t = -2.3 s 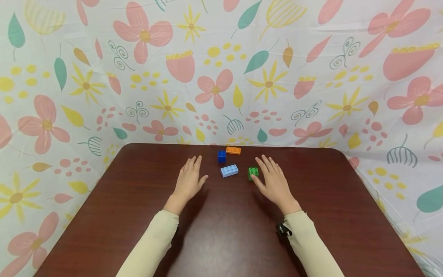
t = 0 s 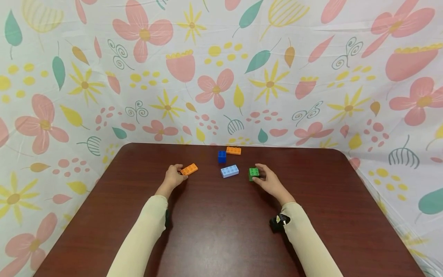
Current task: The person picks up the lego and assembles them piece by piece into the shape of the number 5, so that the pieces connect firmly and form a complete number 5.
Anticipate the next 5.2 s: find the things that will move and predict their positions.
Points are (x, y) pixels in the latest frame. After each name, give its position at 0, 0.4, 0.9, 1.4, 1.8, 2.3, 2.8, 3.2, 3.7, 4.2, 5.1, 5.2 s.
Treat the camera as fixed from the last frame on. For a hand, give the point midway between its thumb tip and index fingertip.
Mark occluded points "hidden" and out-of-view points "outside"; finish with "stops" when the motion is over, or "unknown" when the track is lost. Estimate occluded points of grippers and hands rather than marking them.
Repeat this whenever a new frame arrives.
orange rectangular lego brick: (189, 169) (189, 169) (189, 170) (188, 170) (191, 169) (202, 171) (215, 177) (221, 182) (227, 189) (231, 196) (231, 200) (231, 200)
green square lego brick: (254, 174) (253, 174) (255, 174) (256, 172) (257, 172) (257, 172) (256, 174) (253, 175) (249, 178) (244, 184) (239, 194) (238, 194)
left hand: (192, 171) (192, 172) (192, 173) (191, 173) (194, 173) (205, 174) (218, 178) (224, 183) (229, 190) (233, 197) (234, 200) (234, 200)
right hand: (262, 171) (263, 172) (263, 172) (264, 171) (265, 171) (266, 171) (265, 173) (262, 174) (258, 177) (253, 184) (247, 193) (246, 193)

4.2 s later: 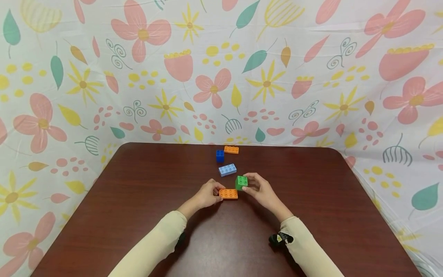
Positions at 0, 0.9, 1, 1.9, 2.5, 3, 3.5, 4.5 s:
green square lego brick: (242, 182) (237, 192) stops
right hand: (250, 182) (245, 191) stops

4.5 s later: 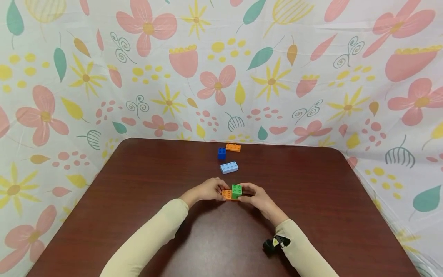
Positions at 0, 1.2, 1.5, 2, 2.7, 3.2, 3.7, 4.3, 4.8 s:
light blue rectangular lego brick: (229, 167) (229, 167) (230, 167) (230, 167) (227, 167) (223, 170) (220, 172) (218, 172) (219, 175)
left hand: (234, 195) (232, 168) (235, 166) (237, 166) (234, 167) (230, 170) (227, 172) (225, 174) (225, 177)

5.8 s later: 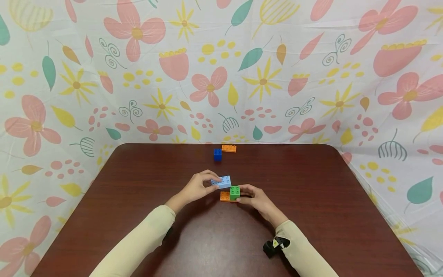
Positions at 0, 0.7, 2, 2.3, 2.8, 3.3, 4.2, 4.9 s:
light blue rectangular lego brick: (221, 182) (227, 188) stops
left hand: (228, 185) (234, 190) stops

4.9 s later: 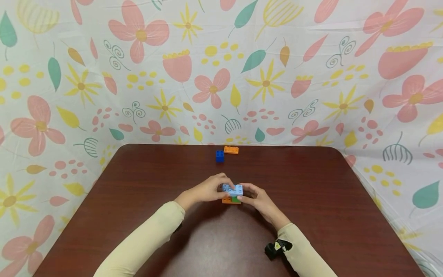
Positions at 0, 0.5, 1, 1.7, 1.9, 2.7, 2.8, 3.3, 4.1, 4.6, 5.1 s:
dark blue square lego brick: (219, 156) (219, 156) (219, 156) (219, 156) (219, 157) (220, 157) (220, 157) (219, 159) (219, 162) (222, 165) (225, 171)
left hand: (239, 193) (238, 191) (232, 175) (226, 159) (225, 157) (228, 157) (227, 158) (226, 160) (226, 162) (229, 166) (232, 172)

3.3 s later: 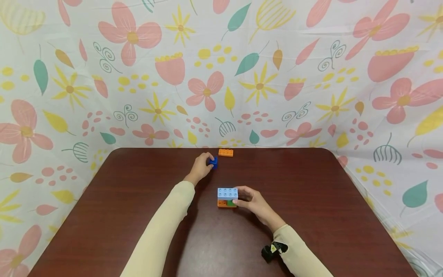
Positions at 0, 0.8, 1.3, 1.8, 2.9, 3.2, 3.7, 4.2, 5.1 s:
dark blue square lego brick: (213, 162) (213, 165) (216, 168) (219, 174) (222, 187) stops
left hand: (221, 163) (221, 164) (224, 169) (227, 175) (229, 190) stops

